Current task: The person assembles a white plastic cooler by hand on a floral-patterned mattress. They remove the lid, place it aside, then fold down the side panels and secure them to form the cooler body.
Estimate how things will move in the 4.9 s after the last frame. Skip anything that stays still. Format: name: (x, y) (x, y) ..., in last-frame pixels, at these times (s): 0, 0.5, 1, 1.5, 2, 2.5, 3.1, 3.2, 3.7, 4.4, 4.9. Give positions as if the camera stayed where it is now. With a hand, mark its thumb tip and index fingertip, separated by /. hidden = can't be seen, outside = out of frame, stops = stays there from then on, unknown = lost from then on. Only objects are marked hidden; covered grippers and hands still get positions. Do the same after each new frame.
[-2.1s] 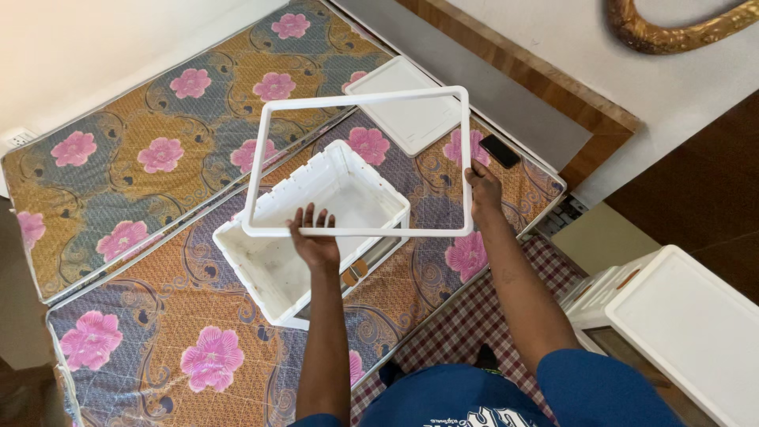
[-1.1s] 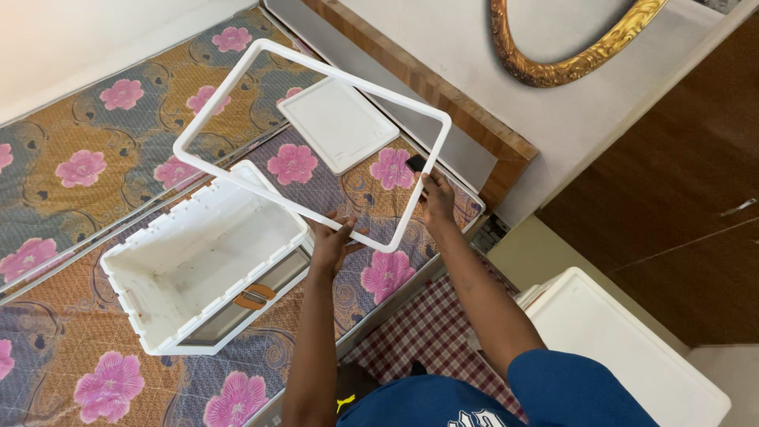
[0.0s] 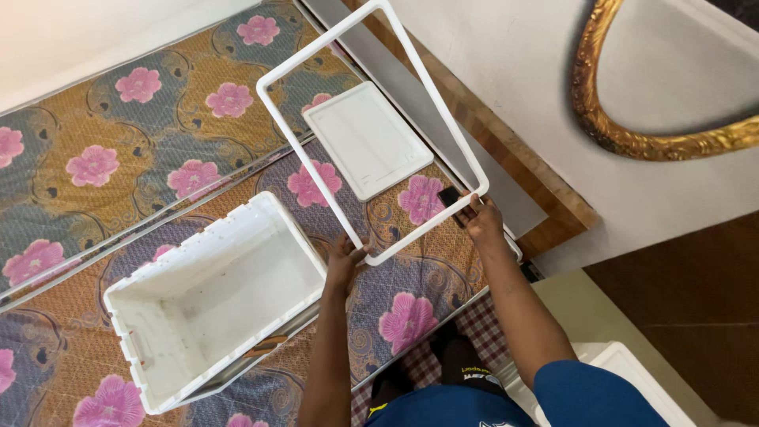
white rectangular plastic rim frame: (372, 133) (359, 121) (359, 138) (358, 146) (363, 153) (362, 152) (363, 151) (368, 147) stops
left hand: (366, 248)/(357, 232) (372, 229)/(358, 218) (360, 218)/(351, 210) (353, 213)/(347, 205) (352, 215)/(346, 212) (354, 209)/(348, 210) (345, 200)/(348, 209) (343, 192)/(348, 201) (328, 196)/(337, 188) (259, 326)/(265, 292) outside
right hand: (473, 194)/(475, 188) (451, 160)/(447, 158) (432, 164)/(433, 165) (425, 165)/(425, 165) (424, 174)/(427, 173) (422, 178)/(424, 176) (421, 174)/(421, 176) (419, 168)/(418, 169) (408, 150)/(405, 148) (374, 187)/(368, 180) (347, 275)/(340, 263)

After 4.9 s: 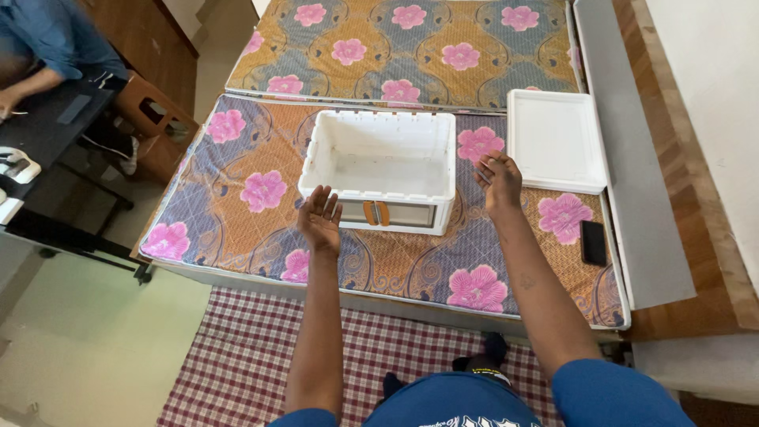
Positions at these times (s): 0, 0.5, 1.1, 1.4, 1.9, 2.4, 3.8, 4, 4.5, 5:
white foldable plastic box with orange handles: (381, 171) (381, 171) (381, 171) (381, 171) (381, 171) (381, 171) (381, 171) (381, 171) (367, 153) (370, 152)
left hand: (306, 203)/(319, 187) (269, 213)/(282, 197) (271, 159)/(283, 151) (274, 146)/(288, 140) (294, 142)/(305, 138) (298, 138)/(304, 136) (312, 128)/(306, 123) (311, 128)/(304, 119) (297, 132)/(301, 121) (298, 133)/(302, 123)
right hand: (490, 163)/(490, 155) (449, 169)/(450, 161) (424, 120)/(425, 112) (431, 114)/(432, 107) (433, 129)/(434, 126) (440, 133)/(433, 136) (415, 127)/(424, 122) (416, 124)/(427, 114) (423, 128)/(430, 113) (428, 128)/(435, 113)

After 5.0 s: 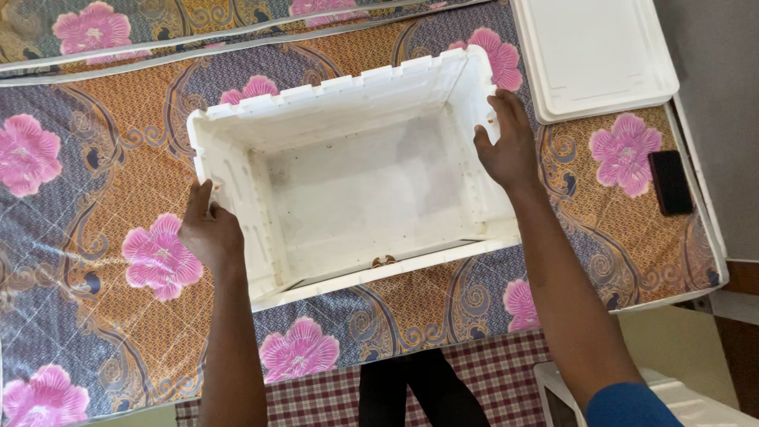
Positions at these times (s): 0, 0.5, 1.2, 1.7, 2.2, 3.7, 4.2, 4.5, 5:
white foldable plastic box with orange handles: (356, 178) (370, 179) (387, 179) (378, 172) (360, 179) (387, 195) (383, 187) (383, 179) (386, 177)
left hand: (211, 209)/(207, 184) (213, 212)/(209, 184) (231, 214)/(226, 193) (249, 261)/(239, 242) (257, 305)/(254, 292) (266, 294)/(257, 278) (259, 290)/(249, 272) (256, 295)/(242, 274) (251, 268)/(240, 244)
right hand: (479, 132)/(491, 99) (398, 121)/(404, 79) (343, 285)/(324, 255) (392, 264)/(387, 239) (407, 299)/(398, 273) (396, 247)/(379, 222) (389, 233)/(377, 196) (380, 211)/(374, 171) (375, 211)/(370, 169)

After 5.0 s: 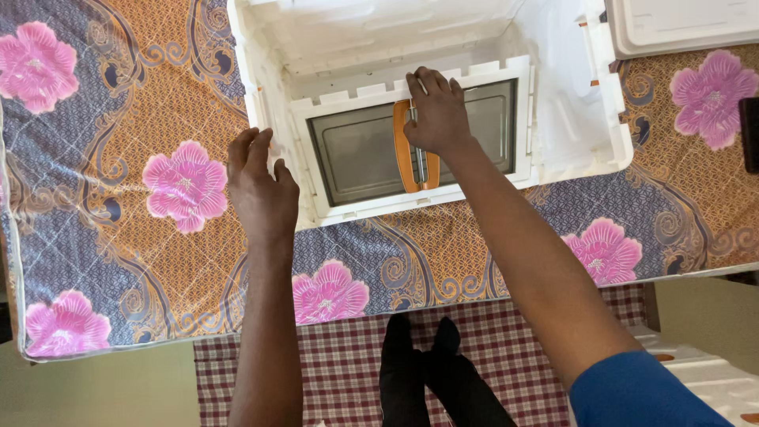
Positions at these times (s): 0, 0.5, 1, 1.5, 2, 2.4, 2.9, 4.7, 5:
white foldable plastic box with orange handles: (421, 102) (420, 95) (421, 90) (422, 88) (434, 84) (433, 86) (434, 90) (415, 93) (415, 97)
left hand: (278, 163)/(268, 131) (264, 157)/(257, 129) (260, 153)/(252, 125) (264, 148)/(249, 119) (275, 124)/(266, 94) (268, 130)/(266, 103) (271, 131)/(267, 105) (314, 43)/outside (341, 61)/(317, 47)
right hand: (414, 126)/(413, 75) (404, 116)/(406, 77) (399, 117)/(401, 83) (417, 101)/(416, 61) (441, 37)/outside (432, 35)/outside outside outside/(500, 4) (505, 23)/(492, 14)

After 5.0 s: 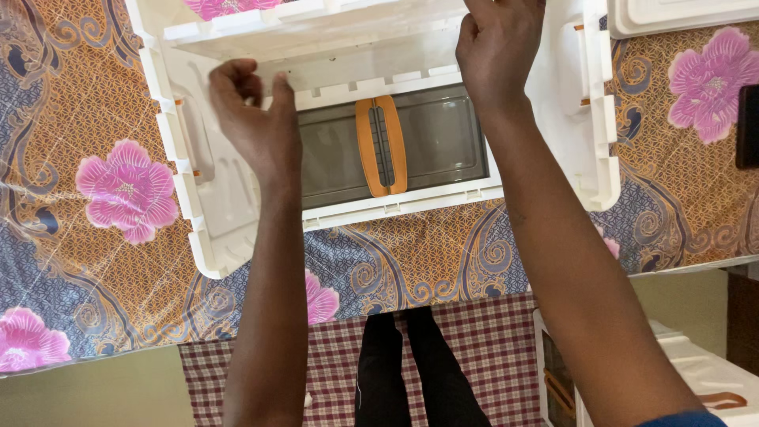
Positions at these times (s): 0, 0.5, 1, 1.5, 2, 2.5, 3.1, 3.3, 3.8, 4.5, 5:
white foldable plastic box with orange handles: (379, 114) (384, 126) (383, 132) (379, 126) (382, 132) (381, 133) (382, 141) (382, 143) (383, 134) stops
left hand: (284, 76)/(251, 61) (277, 74)/(283, 77) (252, 69)/(272, 70) (244, 78)/(253, 76) (229, 91)/(241, 91) (230, 124)/(233, 123) (287, 185)/(275, 172) (299, 200)/(283, 185) (306, 200)/(307, 193) (307, 199)/(309, 196) (287, 211)/(295, 192)
right hand: (486, 20)/(469, 11) (482, 78)/(462, 45) (458, 66)/(446, 64) (456, 49)/(459, 73) (456, 49)/(454, 54) (460, 91)/(455, 87) (459, 158)/(455, 157) (454, 173)/(456, 172) (458, 175)/(460, 176) (460, 175)/(458, 176) (510, 164)/(511, 148)

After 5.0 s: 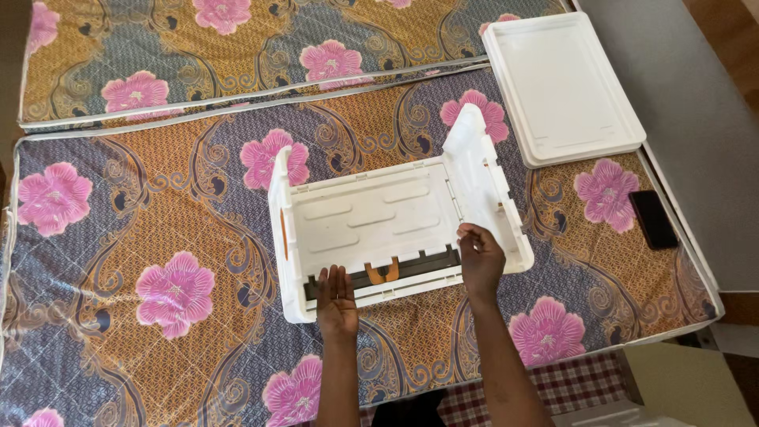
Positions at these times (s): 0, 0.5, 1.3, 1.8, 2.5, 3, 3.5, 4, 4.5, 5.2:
white foldable plastic box with orange handles: (387, 225) (385, 227) (386, 224) (379, 230) (387, 232) (391, 238) (385, 236) (389, 238) (388, 235) (400, 234)
left hand: (320, 282)/(324, 272) (303, 306)/(303, 294) (266, 293)/(262, 294) (261, 293)/(262, 267) (307, 296)/(291, 264) (337, 303)/(310, 287) (366, 300)/(337, 280) (391, 298)/(371, 281) (386, 299)/(374, 279) (360, 316)/(354, 289)
right hand: (462, 235)/(462, 227) (521, 205)/(528, 187) (522, 212)/(520, 203) (520, 210)/(520, 202) (518, 216)/(513, 211) (505, 220)/(503, 219) (498, 219)/(493, 216) (494, 222)/(493, 217) (486, 222)/(491, 206) (519, 213)/(521, 200)

